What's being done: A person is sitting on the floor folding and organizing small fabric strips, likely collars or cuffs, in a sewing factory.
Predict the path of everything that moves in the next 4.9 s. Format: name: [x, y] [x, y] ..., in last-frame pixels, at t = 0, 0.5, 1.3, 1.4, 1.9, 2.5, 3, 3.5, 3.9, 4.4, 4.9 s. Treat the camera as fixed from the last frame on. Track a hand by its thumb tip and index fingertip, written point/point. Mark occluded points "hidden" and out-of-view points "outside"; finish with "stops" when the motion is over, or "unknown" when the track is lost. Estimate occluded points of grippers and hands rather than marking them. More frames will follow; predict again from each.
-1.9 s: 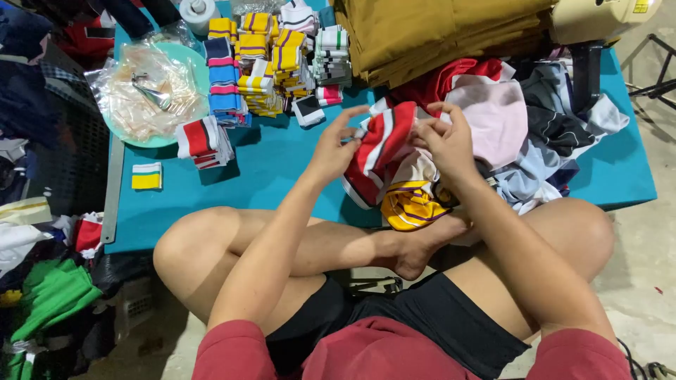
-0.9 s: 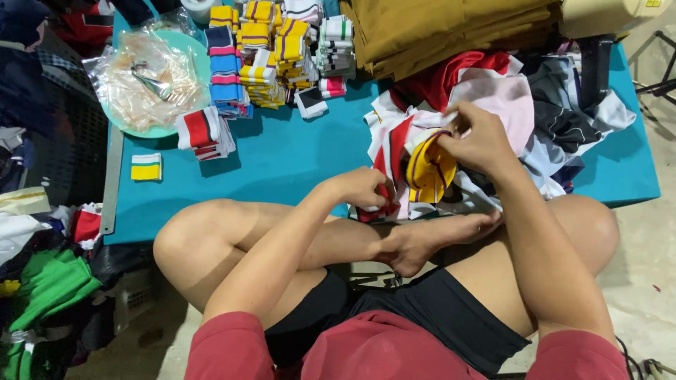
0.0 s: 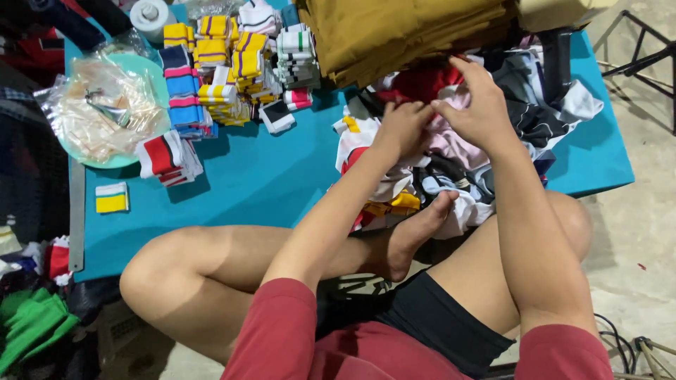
left hand: [429, 135]/[435, 106] [419, 105]/[419, 79] [401, 101]/[407, 79] [400, 101]/[405, 89] [426, 96]/[424, 79] [424, 64]/[416, 80] [446, 83]/[437, 82] [400, 110]/[381, 116] [388, 102]/[400, 107] [394, 89]/[402, 87] [453, 88]/[444, 97]
right hand: [437, 102]/[450, 60] [428, 135]/[424, 127] [431, 116]/[440, 113] [430, 115]/[441, 112] [433, 111]/[447, 97] [503, 64]/[500, 61] [466, 141]/[468, 107] [474, 122]/[471, 94] [422, 147]/[409, 82] [438, 167]/[414, 164] [475, 94]/[525, 59]

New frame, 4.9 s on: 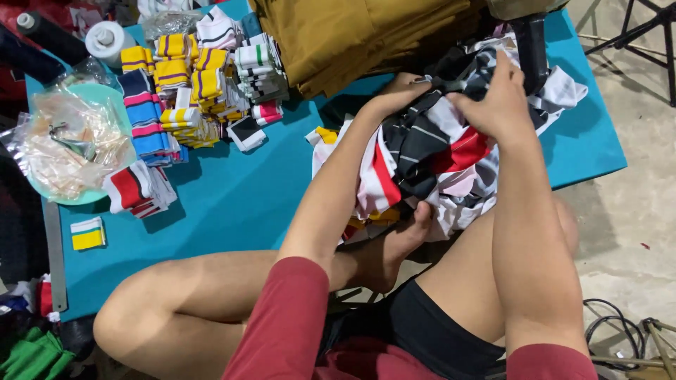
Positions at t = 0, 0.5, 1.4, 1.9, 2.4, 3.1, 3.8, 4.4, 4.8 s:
pile of mixed-color fabric pieces: [444, 142] [435, 150] [443, 153] [439, 163] [430, 166] [441, 156] [450, 138] [447, 141] [449, 136]
navy and white fabric strip: hidden hidden hidden hidden hidden [373, 117] [338, 184] [317, 148] [325, 154]
left hand: [431, 84]/[422, 94] [379, 71]/[376, 105] [453, 119]/[458, 118] [464, 87]/[468, 102] [443, 109]/[440, 104] [376, 132]/[381, 115] [332, 197]/[330, 190] [322, 147]/[330, 141] [326, 154]/[336, 157]
right hand: [451, 94]/[500, 51] [394, 138]/[413, 119] [496, 111]/[502, 89] [473, 132]/[483, 130] [457, 136]/[459, 139] [391, 202]/[385, 112] [460, 100]/[446, 75] [362, 198]/[351, 158] [375, 183]/[371, 179]

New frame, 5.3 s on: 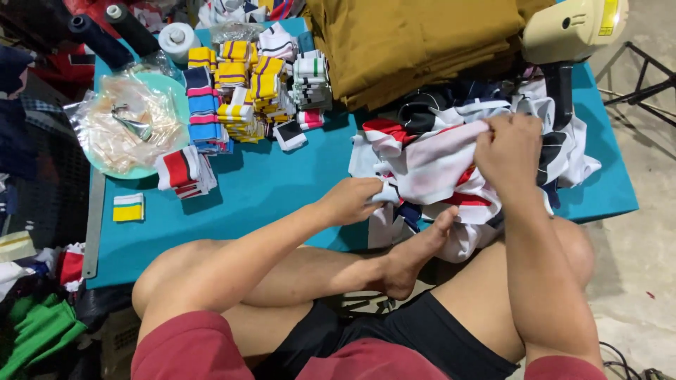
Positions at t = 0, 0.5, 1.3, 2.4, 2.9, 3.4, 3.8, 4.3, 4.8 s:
navy and white fabric strip: [384, 193] [385, 196] [388, 188] [370, 187] [350, 176] [356, 202] [367, 222] [371, 199] [340, 194]
left hand: [383, 202]/[377, 199] [383, 208]/[385, 195] [392, 197]/[394, 177] [343, 192]/[347, 200] [301, 146]/[301, 139] [194, 151]/[156, 123] [149, 178]/[114, 182] [379, 205]/[367, 245] [282, 119]/[286, 118]
right hand: [485, 134]/[485, 125] [491, 139]/[485, 110] [409, 195]/[402, 142] [393, 195]/[400, 204] [408, 207]/[432, 208] [397, 208]/[390, 194] [400, 218]/[384, 217] [394, 212]/[375, 178] [372, 249]/[365, 239]

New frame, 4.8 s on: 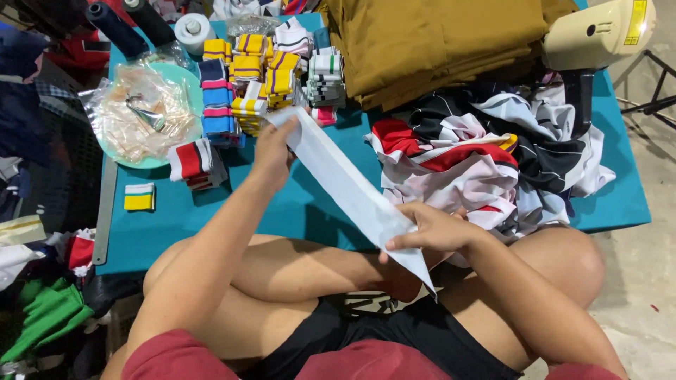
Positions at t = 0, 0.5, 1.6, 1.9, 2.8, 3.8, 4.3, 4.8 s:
navy and white fabric strip: [351, 193] [366, 200] [356, 186] [365, 194] [385, 202] [397, 216] [396, 196] [388, 194]
left hand: [295, 116]/[298, 115] [357, 159]/[361, 142] [328, 157]/[334, 152] [343, 194]/[326, 160] [368, 196]/[368, 193] [375, 209]/[375, 208] [356, 176]/[369, 177] [360, 176]/[358, 160]
right hand: [382, 250]/[375, 239] [390, 181]/[374, 199] [372, 218]/[366, 206] [384, 214]/[386, 194] [401, 210]/[388, 187] [425, 216]/[395, 205] [438, 204]/[409, 176] [429, 199]/[408, 176]

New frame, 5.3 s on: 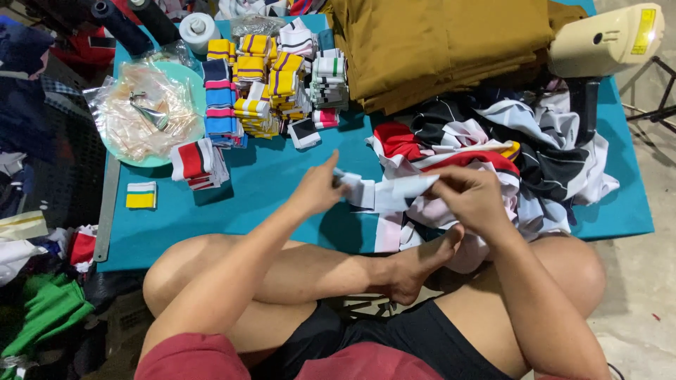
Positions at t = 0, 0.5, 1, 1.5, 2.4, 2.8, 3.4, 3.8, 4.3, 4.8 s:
navy and white fabric strip: [384, 194] [396, 198] [393, 211] [364, 206] [404, 216] [403, 216] [399, 204] [361, 185] [369, 205] [362, 203]
left hand: [348, 187]/[338, 155] [313, 171]/[323, 159] [327, 181]/[324, 163] [329, 158]/[338, 165] [363, 204]/[363, 202] [357, 207]/[357, 187] [368, 192]/[366, 184] [330, 162]/[323, 154] [359, 187]/[354, 188] [367, 200]/[368, 199]
right hand: [431, 185]/[422, 175] [484, 160]/[472, 170] [415, 177]/[404, 180] [380, 222]/[382, 219] [439, 205]/[441, 215] [433, 206]/[437, 214] [430, 201]/[431, 207] [419, 209]/[406, 191] [401, 194]/[430, 225] [367, 199]/[369, 188]

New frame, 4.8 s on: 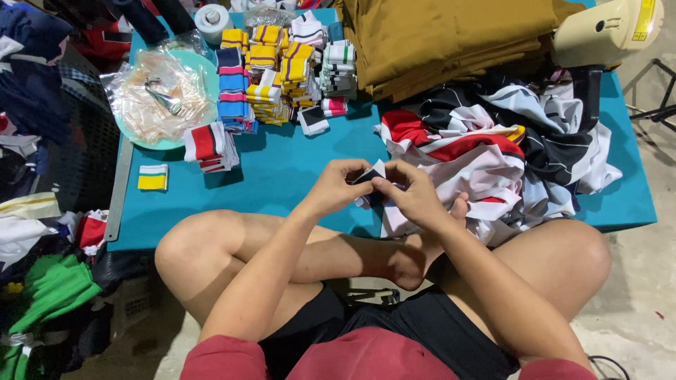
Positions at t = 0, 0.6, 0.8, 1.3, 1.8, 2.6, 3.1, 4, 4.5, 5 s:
navy and white fabric strip: [371, 185] [381, 180] [386, 187] [380, 187] [377, 188] [353, 182] [325, 165] [365, 150] [382, 176] [379, 189]
left hand: [375, 182]/[377, 180] [368, 171]/[370, 163] [356, 162]/[358, 155] [364, 169]/[372, 166] [366, 173]/[373, 168] [337, 149]/[340, 144] [265, 120]/[269, 113] [302, 131]/[302, 128] [355, 167]/[353, 161] [370, 180]/[372, 178]
right hand: [375, 180]/[377, 171] [394, 166]/[394, 161] [420, 155]/[418, 153] [380, 174]/[381, 166] [375, 179]/[387, 157] [357, 209]/[362, 209] [380, 210]/[380, 215] [422, 153]/[428, 148] [407, 163]/[410, 158] [384, 176]/[386, 176]

